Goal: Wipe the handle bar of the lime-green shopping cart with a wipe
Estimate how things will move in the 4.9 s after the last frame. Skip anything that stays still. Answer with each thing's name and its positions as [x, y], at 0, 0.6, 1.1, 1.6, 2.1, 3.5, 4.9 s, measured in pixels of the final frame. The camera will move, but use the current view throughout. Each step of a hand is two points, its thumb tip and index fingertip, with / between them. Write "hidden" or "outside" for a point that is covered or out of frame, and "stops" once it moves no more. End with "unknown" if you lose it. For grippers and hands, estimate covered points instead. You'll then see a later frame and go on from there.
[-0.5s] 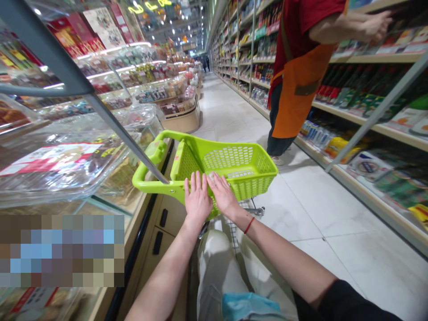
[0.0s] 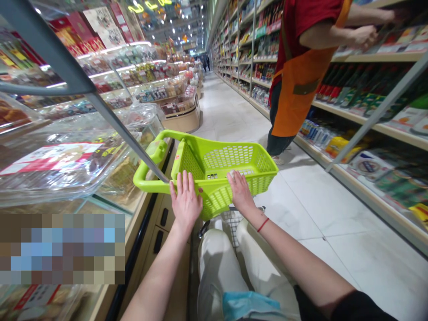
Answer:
white wet wipe: [231, 177] [209, 178] [195, 178] [209, 178] [192, 179] stops
left hand: [198, 194]/[191, 173] [190, 194]/[185, 176] [190, 193]/[186, 176] [193, 194]/[182, 174] [193, 194]/[181, 174] [189, 195]/[180, 173] [188, 191]/[182, 173]
right hand: [237, 189]/[227, 174] [221, 192]/[206, 178] [204, 193]/[192, 177] [217, 195]/[203, 178] [200, 193]/[188, 180] stops

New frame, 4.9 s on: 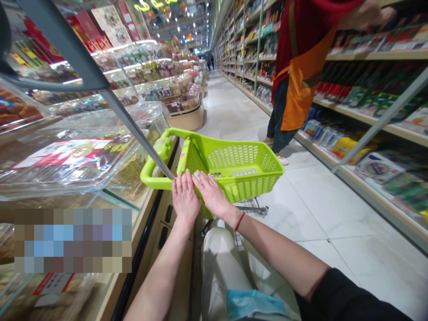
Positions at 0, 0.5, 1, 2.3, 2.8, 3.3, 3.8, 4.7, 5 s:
white wet wipe: [197, 177] [209, 176] [216, 176] [203, 176] [224, 175] [214, 175] [211, 175] [217, 176] [240, 174]
left hand: [193, 189]/[187, 171] [194, 190]/[190, 172] [194, 190]/[190, 173] [195, 191]/[189, 174] [200, 192]/[194, 171] [206, 191]/[204, 172] stops
right hand: [203, 189]/[191, 177] [214, 190]/[203, 175] [220, 188]/[210, 176] [210, 187]/[199, 177] [228, 185]/[219, 173] [222, 187]/[211, 175] [218, 189]/[208, 174] [220, 187]/[210, 175] [245, 185]/[234, 173]

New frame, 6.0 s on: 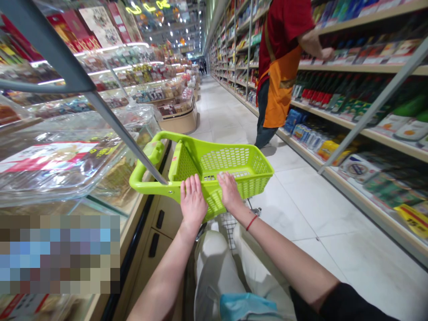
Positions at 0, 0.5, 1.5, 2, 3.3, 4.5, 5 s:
white wet wipe: [221, 177] [242, 175] [220, 177] [243, 173] [242, 174] [263, 170] [245, 173]
left hand: [199, 195]/[196, 175] [198, 196]/[195, 175] [199, 196]/[195, 175] [198, 196]/[195, 175] [198, 195]/[195, 175] [200, 197]/[194, 175] [221, 196]/[222, 175]
right hand: [226, 190]/[217, 176] [247, 188]/[237, 174] [228, 191]/[218, 176] [248, 188]/[239, 172] [251, 189]/[239, 173] [263, 185]/[257, 168] [252, 189]/[241, 173]

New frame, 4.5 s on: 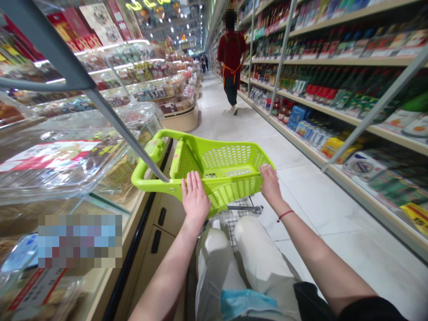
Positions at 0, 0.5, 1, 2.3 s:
white wet wipe: [265, 168] [246, 171] [265, 169] [273, 167]
left hand: [201, 195]/[195, 173] [222, 194]/[223, 173] stops
right hand: [265, 183]/[259, 166] [254, 187]/[243, 171] [263, 185]/[256, 167] [273, 182]/[266, 165]

